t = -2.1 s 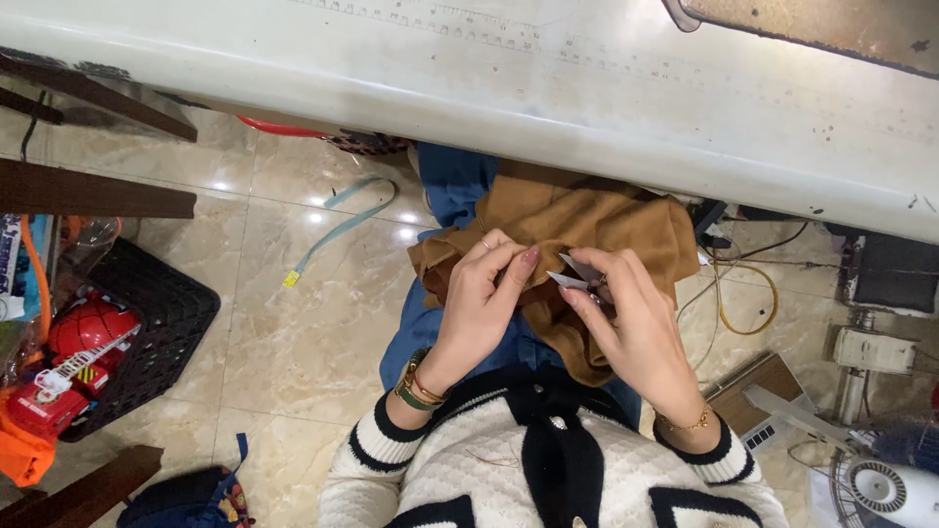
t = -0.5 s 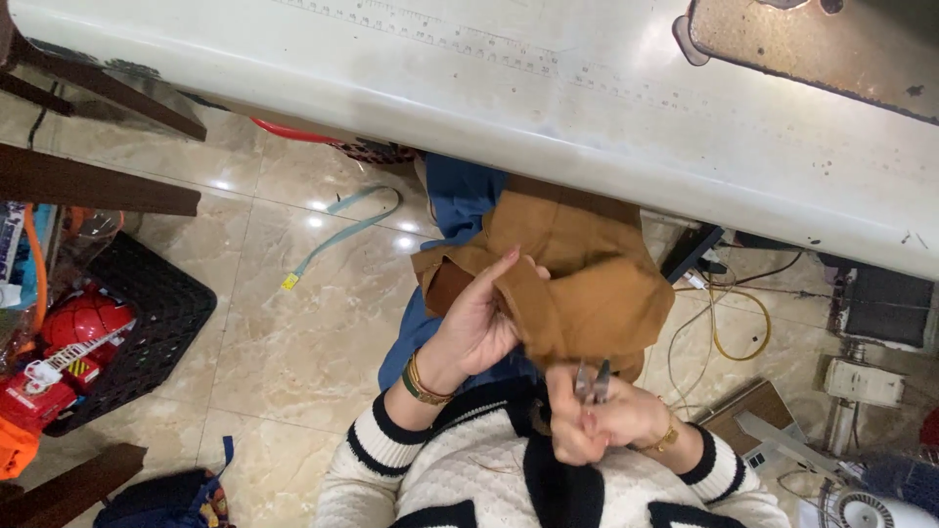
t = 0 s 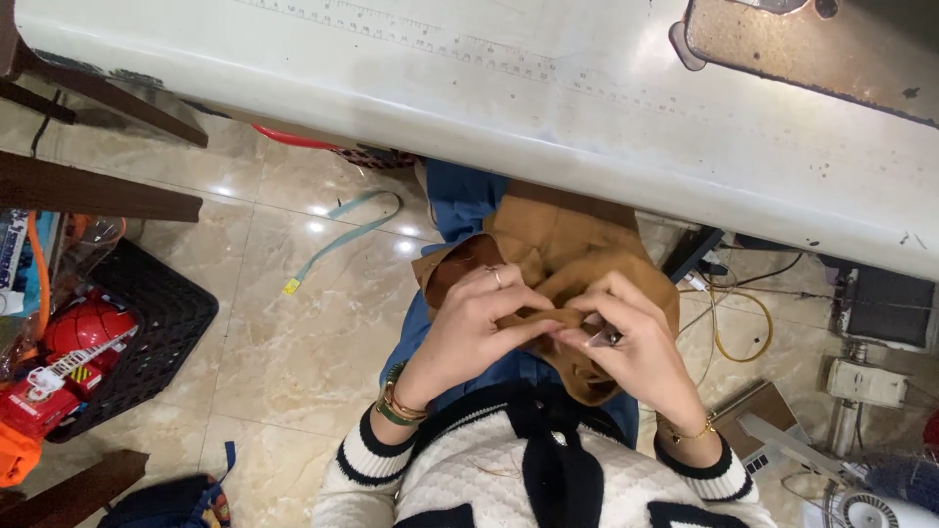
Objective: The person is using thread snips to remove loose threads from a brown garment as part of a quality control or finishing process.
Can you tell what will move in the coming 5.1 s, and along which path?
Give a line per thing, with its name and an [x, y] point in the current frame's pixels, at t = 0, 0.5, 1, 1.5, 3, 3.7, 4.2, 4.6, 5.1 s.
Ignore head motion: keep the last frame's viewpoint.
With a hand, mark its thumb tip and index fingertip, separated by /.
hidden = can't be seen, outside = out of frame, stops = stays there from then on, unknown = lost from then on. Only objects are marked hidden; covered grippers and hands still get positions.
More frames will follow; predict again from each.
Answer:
brown garment: [560, 271] [557, 281] [553, 272] [554, 271] [569, 271] [555, 273] [556, 271] [571, 280] [585, 285]
metal thread snips: [605, 336] [654, 335] [665, 296] [590, 285] [623, 311] [603, 328] [605, 322] [635, 313] [749, 292]
left hand: [551, 319]/[550, 306] [543, 307]/[541, 309] [544, 276]/[550, 246] [549, 290]/[552, 255] [557, 283]/[554, 255] [527, 273]/[545, 279] [539, 274]/[543, 278] [557, 273]/[579, 245] [540, 272]/[501, 308]
right hand: [559, 329]/[565, 308] [639, 284]/[631, 295] [623, 297]/[667, 249] [578, 289]/[588, 243] [587, 278]/[594, 280] [583, 313]/[585, 322] [555, 325]/[599, 276] [606, 293]/[605, 274] [727, 286]/[740, 263]

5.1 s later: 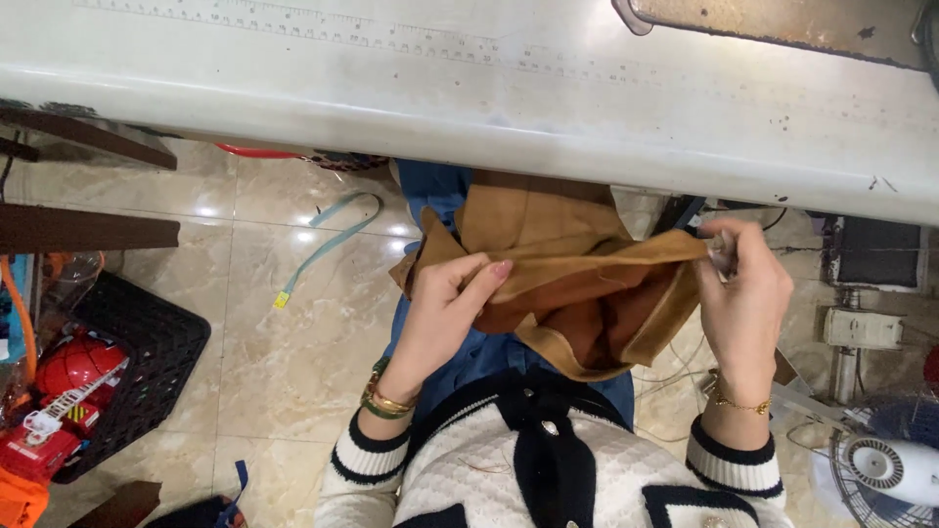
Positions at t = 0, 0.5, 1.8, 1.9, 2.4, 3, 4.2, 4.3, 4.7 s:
brown garment: [555, 271] [539, 258] [534, 257] stops
metal thread snips: [720, 260] [563, 295] [548, 302] [548, 302] [553, 295] [559, 296] [576, 305] [577, 304] [566, 292]
left hand: [503, 265]/[468, 306] [518, 254]/[506, 301] [518, 258]/[506, 222] [519, 259]/[506, 223] [497, 253]/[500, 224] [509, 261]/[504, 228] [513, 262]/[522, 237] [512, 261]/[519, 236] [504, 248]/[512, 228]
right hand: [698, 256]/[709, 231] [548, 307]/[548, 267] [537, 314]/[537, 278] [538, 314]/[537, 279] [536, 302]/[539, 264] [542, 299]/[546, 262] [528, 292]/[532, 286] [533, 290]/[537, 287] [538, 274]/[536, 286]

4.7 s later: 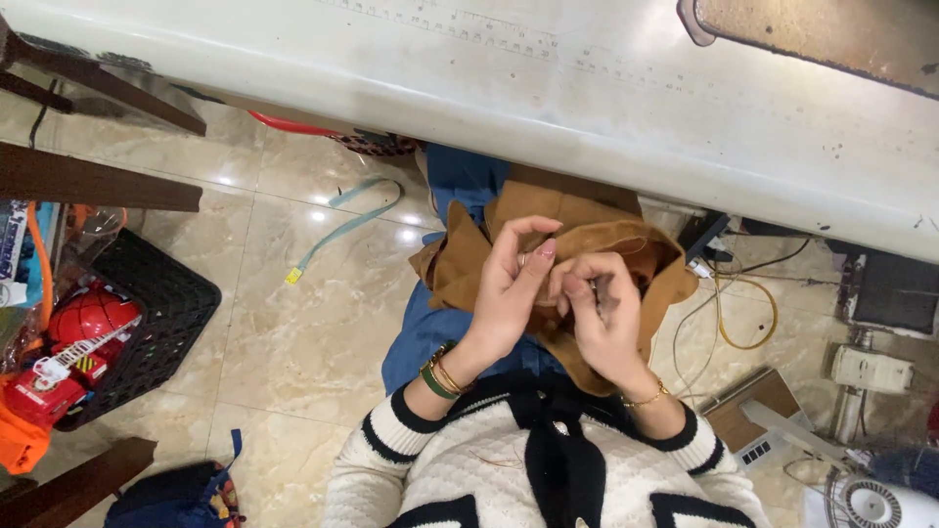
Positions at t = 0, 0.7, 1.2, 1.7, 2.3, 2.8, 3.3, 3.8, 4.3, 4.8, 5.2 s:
brown garment: [563, 257] [545, 251] [543, 260] [544, 262] [549, 258] stops
metal thread snips: [599, 293] [605, 295] [663, 305] [649, 292] [601, 261] [633, 287] [656, 293] [635, 300] [646, 296] [635, 300] [643, 301]
left hand: [542, 243]/[551, 224] [561, 312]/[571, 259] [434, 234]/[437, 216] [539, 252]/[551, 242] [559, 264]/[576, 256] [567, 267]/[588, 259] [549, 260]/[573, 267] [550, 256]/[559, 294] [536, 254]/[554, 272] [571, 274]/[580, 274] [564, 257]/[582, 287]
right hand: [572, 273]/[568, 284] [572, 298]/[576, 241] [643, 265]/[636, 267] [630, 282]/[638, 263] [585, 271]/[601, 228] [581, 266]/[605, 234] [623, 255]/[627, 266] [612, 271]/[612, 281] [603, 279]/[604, 281] [603, 272]/[602, 280] [616, 261]/[620, 272]

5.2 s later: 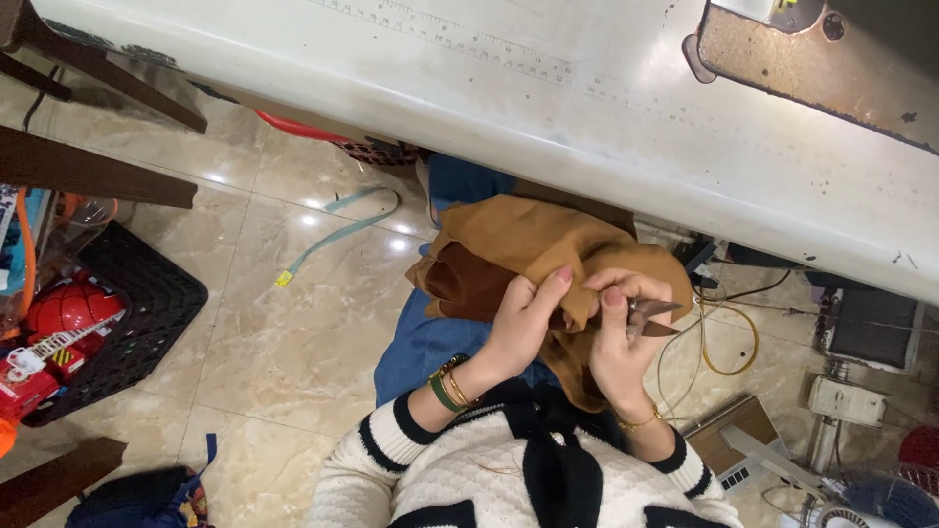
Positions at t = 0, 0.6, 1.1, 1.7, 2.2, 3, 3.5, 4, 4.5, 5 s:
brown garment: [550, 268] [546, 268] [551, 268] [557, 275] [566, 272] [569, 272] [569, 271] [566, 271] [557, 270] [554, 274]
metal thread snips: [640, 318] [632, 325] [640, 323] [659, 302] [611, 305] [605, 306] [654, 313] [615, 328] [591, 324] [640, 346]
left hand: [565, 273]/[580, 303] [552, 266]/[568, 265] [583, 301]/[591, 271] [568, 270]/[555, 302] [570, 269]/[562, 299] [574, 271]/[563, 301] [574, 273]/[563, 304] [570, 271]/[557, 299] [545, 257]/[557, 275] [548, 270]/[549, 272]
right hand: [616, 279]/[619, 290] [623, 310]/[621, 314] [615, 307]/[606, 275] [659, 309]/[667, 278] [592, 315]/[600, 279] [588, 317]/[597, 281] [625, 304]/[652, 265] [584, 297]/[590, 300] [572, 307]/[573, 319] [619, 364]/[610, 348]

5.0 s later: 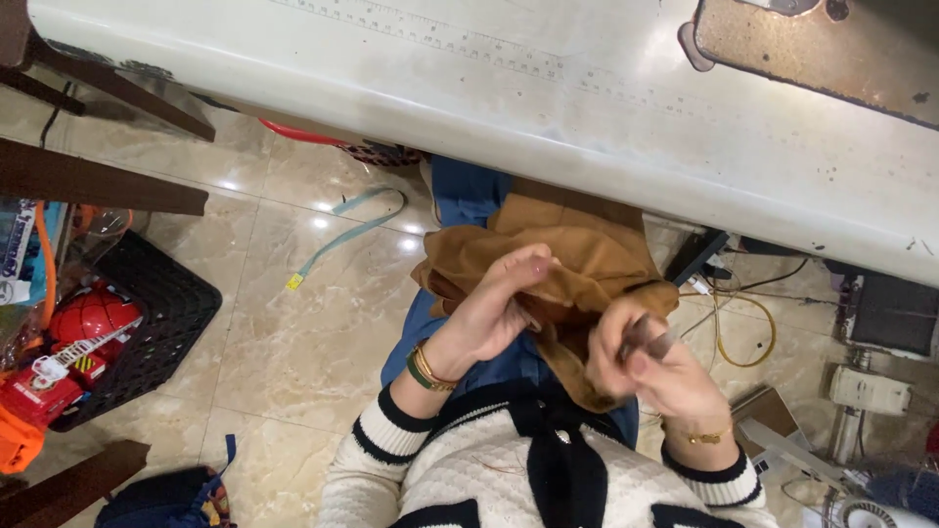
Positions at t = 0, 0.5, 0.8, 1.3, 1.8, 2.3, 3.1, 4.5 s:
metal thread snips: [643, 342] [641, 300] [642, 321] [695, 300] [636, 295] [593, 274] [598, 282] [609, 278]
left hand: [549, 267]/[550, 269] [512, 253]/[512, 248] [550, 279]/[557, 292] [512, 272]/[532, 265] [546, 266]/[566, 259] [556, 273]/[578, 272] [561, 279]/[576, 308] [565, 284]/[563, 328]
right hand: [621, 361]/[614, 345] [625, 274]/[634, 273] [643, 279]/[630, 284] [684, 262]/[674, 263] [630, 297]/[640, 262] [584, 276]/[598, 238] [586, 281]/[603, 244] [604, 283]/[618, 249]

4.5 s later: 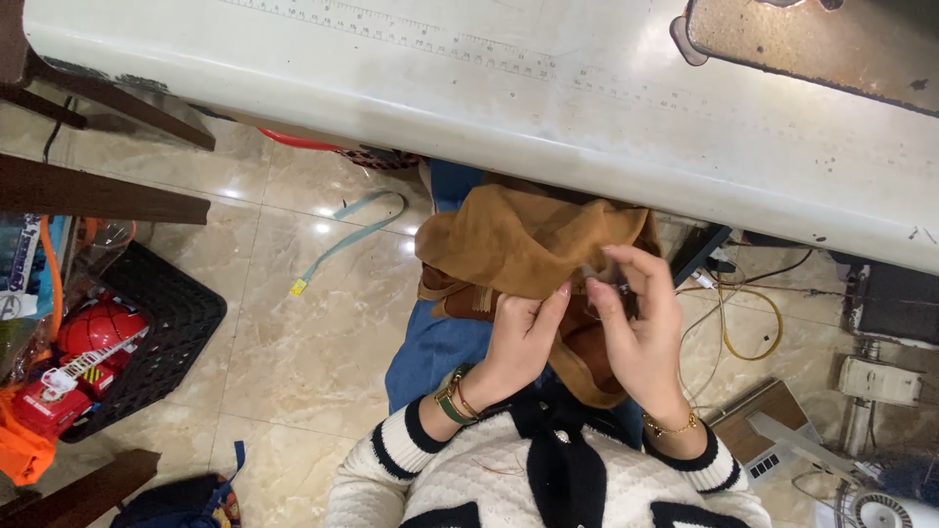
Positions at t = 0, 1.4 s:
brown garment: [543, 271] [518, 266]
left hand: [561, 283]/[560, 328] [534, 249]/[499, 304]
right hand: [599, 281]/[613, 247] [570, 274]/[575, 280]

